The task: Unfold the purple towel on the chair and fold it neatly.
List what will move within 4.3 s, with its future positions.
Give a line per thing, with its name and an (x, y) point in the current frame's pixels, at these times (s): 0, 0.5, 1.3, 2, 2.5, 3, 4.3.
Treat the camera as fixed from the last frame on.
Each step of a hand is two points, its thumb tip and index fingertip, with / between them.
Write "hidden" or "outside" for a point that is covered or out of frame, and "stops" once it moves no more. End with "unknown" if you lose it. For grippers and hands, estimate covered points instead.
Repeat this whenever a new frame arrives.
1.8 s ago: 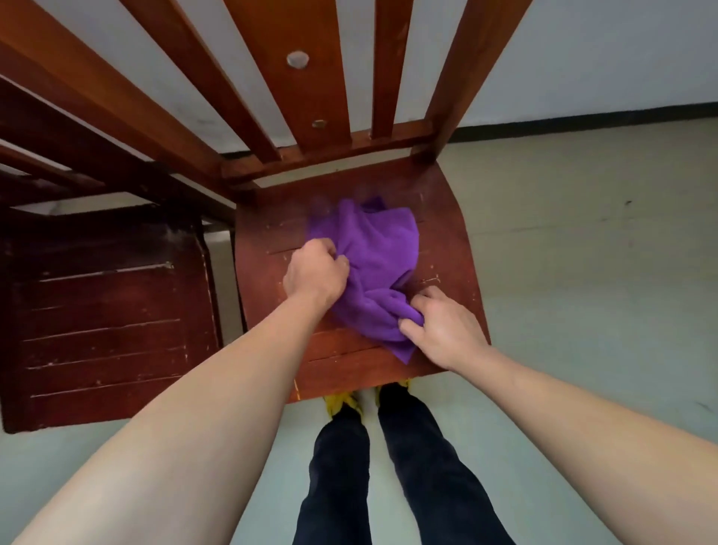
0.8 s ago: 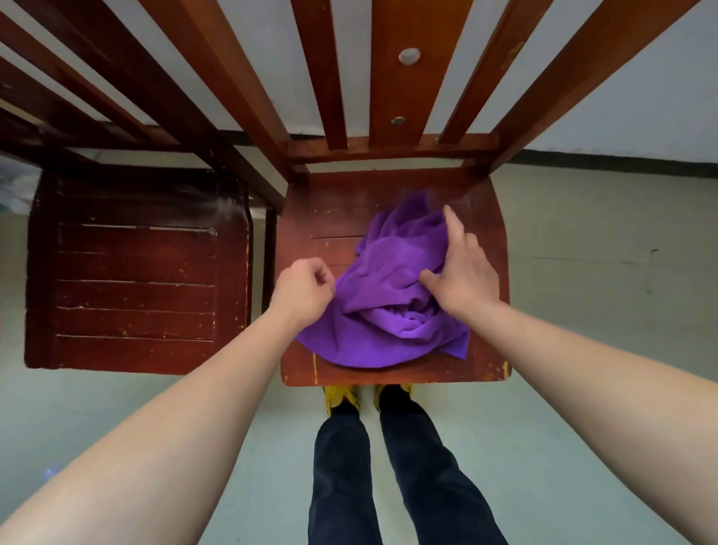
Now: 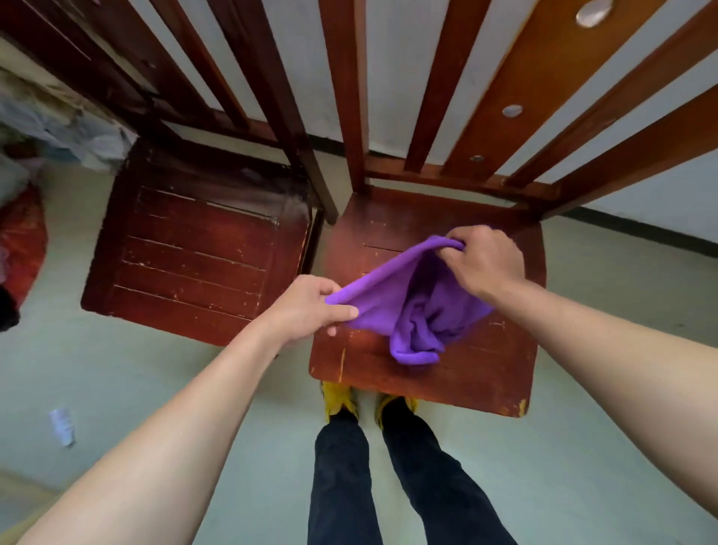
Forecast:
purple towel: (417, 298) (298, 283) (277, 229) (251, 229) (256, 234) (251, 237) (294, 266)
left hand: (356, 316)/(348, 313) (166, 241)/(157, 246) (195, 280)/(183, 290) (161, 181)/(154, 177) (136, 169)/(142, 159) (225, 254)/(238, 245) (381, 320)/(387, 296)
right hand: (439, 245)/(440, 245) (322, 242)/(350, 247) (228, 221)/(232, 200) (235, 228)/(239, 210) (223, 309)/(225, 299) (340, 288)/(354, 279) (445, 236)/(455, 244)

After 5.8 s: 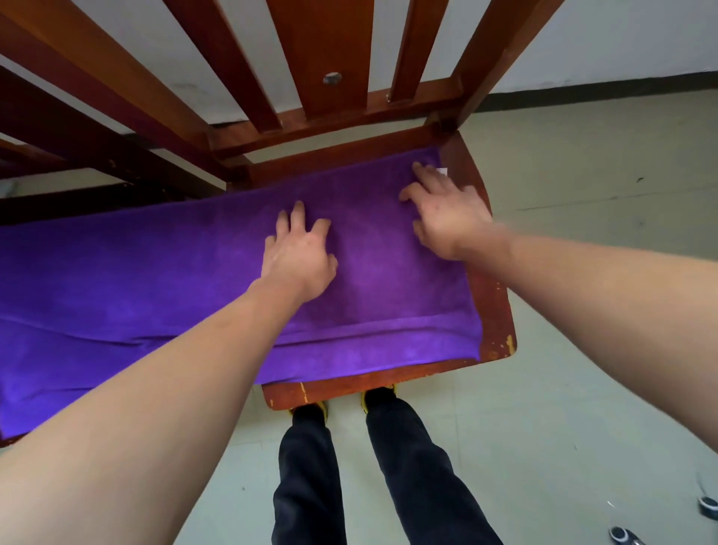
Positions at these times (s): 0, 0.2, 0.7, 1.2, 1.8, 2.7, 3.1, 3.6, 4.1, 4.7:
purple towel: (236, 287) (239, 283) (243, 293) (238, 312) (194, 319) (151, 349) (156, 348) (161, 330) (196, 314) (236, 337)
left hand: (329, 257)/(324, 220) (329, 262)/(323, 244) (304, 390)/(308, 380) (281, 387)/(285, 386) (78, 434)/(71, 415) outside (37, 405)/(20, 388) (180, 390)/(186, 376) (450, 354)/(433, 352) (456, 362)/(449, 355)
right hand: (420, 222)/(405, 190) (450, 221)/(452, 192) (449, 352)/(468, 372) (452, 359)/(466, 329) (139, 355)/(112, 313) (66, 306)/(26, 267) (34, 293)/(11, 251) (280, 293)/(286, 270) (464, 192)/(458, 188) (426, 162)/(439, 163)

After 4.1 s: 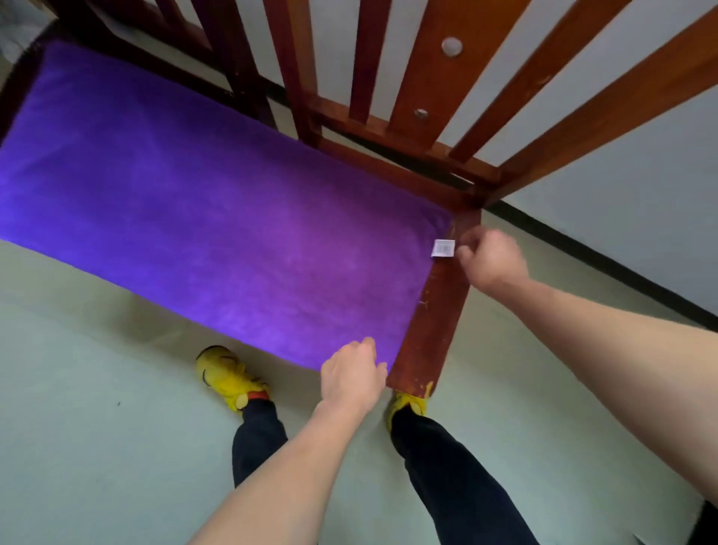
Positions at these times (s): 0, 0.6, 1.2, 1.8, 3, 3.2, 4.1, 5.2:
purple towel: (219, 208) (234, 246) (138, 230) (1, 187) (68, 147) (54, 141) (96, 151) (104, 160)
left hand: (383, 359)/(370, 352) (382, 374)/(380, 367) (221, 391)/(225, 375) outside outside outside (32, 220)/(25, 227) (37, 253)/(20, 250)
right hand: (462, 247)/(459, 244) (448, 215)/(456, 222) (345, 122)/(354, 140) outside (36, 7)/(29, 14) (26, 5)/(15, 10) (209, 114)/(242, 112) (243, 173)/(252, 184)

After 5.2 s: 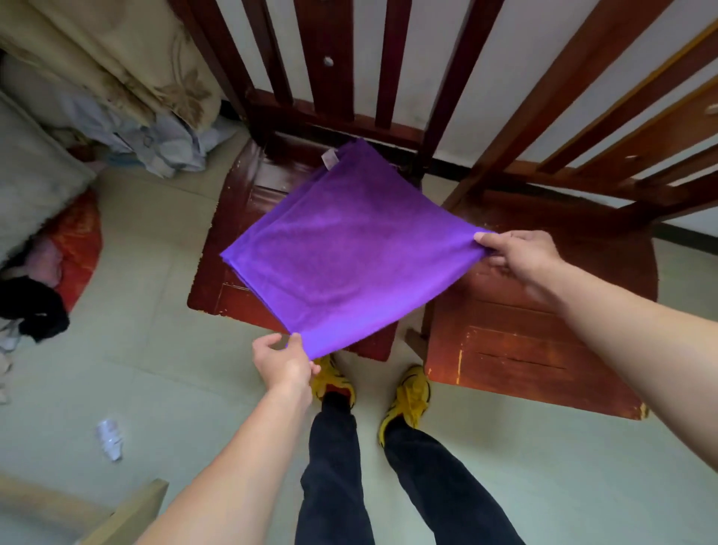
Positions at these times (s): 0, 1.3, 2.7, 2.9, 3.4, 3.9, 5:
purple towel: (348, 247) (283, 244) (315, 261) (317, 259) (316, 262) (318, 262) (284, 250)
left hand: (292, 337)/(279, 336) (148, 267)/(138, 262) (285, 230)/(285, 225) (256, 230)/(251, 224) (235, 293)/(235, 294) (281, 290)/(298, 230) (176, 257)/(190, 222)
right hand: (473, 236)/(489, 245) (412, 304)/(421, 308) (342, 237)/(341, 232) (401, 232)/(396, 229) (378, 308)/(373, 308) (384, 287)/(403, 292) (254, 259)/(272, 238)

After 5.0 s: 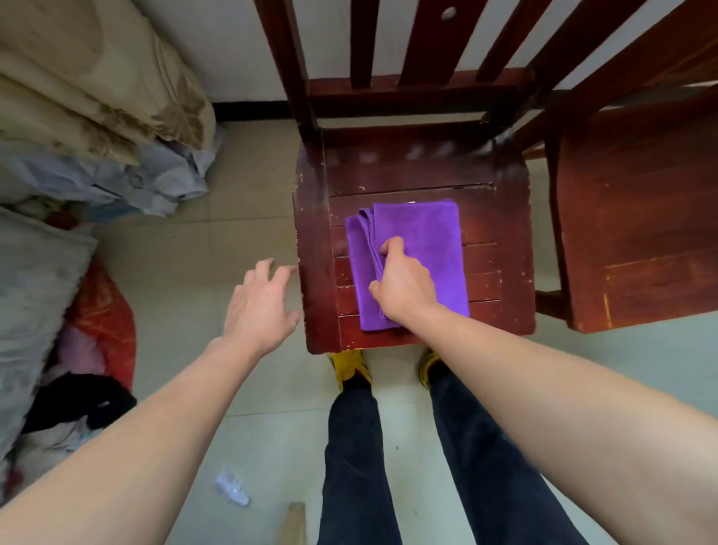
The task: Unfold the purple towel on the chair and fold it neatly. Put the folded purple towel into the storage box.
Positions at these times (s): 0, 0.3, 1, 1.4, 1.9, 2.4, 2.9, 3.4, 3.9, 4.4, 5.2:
purple towel: (408, 262) (399, 265) (405, 263) (411, 261) (451, 257) (432, 272) (434, 268) (437, 270) (499, 370) outside hidden
left hand: (295, 311)/(288, 267) (320, 289)/(315, 254) (383, 303)/(400, 237) (405, 248)/(408, 240) (433, 175)/(433, 221) (404, 233)/(409, 215) (408, 253)/(415, 236) (411, 247)/(451, 210) (457, 342)/(479, 320) outside unknown
right hand: (380, 283)/(386, 253) (399, 259)/(399, 249) (452, 277)/(445, 273) (441, 281)/(468, 265) (495, 274)/(491, 245) (448, 339)/(437, 317) (442, 323)/(433, 302) (441, 303)/(461, 283) (513, 416)/(530, 386) outside outside

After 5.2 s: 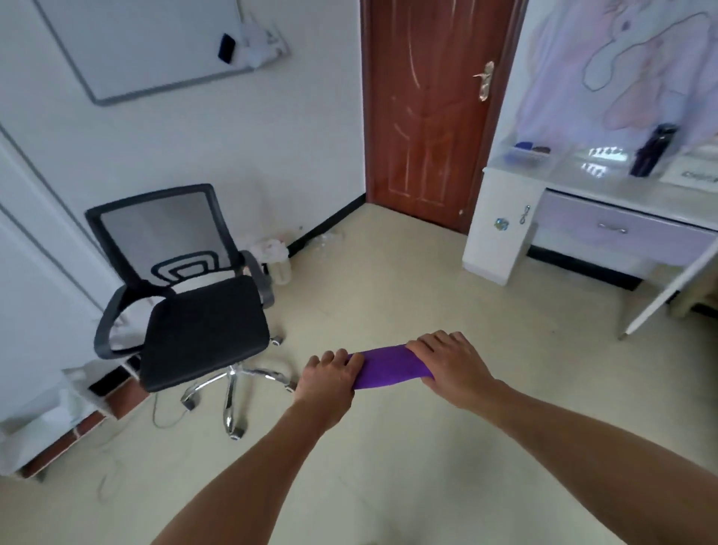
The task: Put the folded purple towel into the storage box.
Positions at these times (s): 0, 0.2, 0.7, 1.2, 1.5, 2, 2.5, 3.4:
purple towel: (388, 366) (427, 310) (494, 220) (513, 165) (528, 140) (558, 126) (561, 142) (552, 156)
left hand: (348, 383)/(356, 359) (392, 311)/(401, 295) (467, 215)/(476, 207) (492, 162)/(499, 156) (507, 138)/(514, 134) (542, 134)/(544, 129) (555, 149)/(548, 148) (551, 156)/(547, 164)
right hand: (430, 384)/(417, 357) (461, 331)/(457, 307) (514, 237)/(515, 221) (529, 178)/(530, 165) (542, 145)/(544, 139) (574, 123)/(576, 120) (570, 130)/(567, 132) (557, 155)/(550, 150)

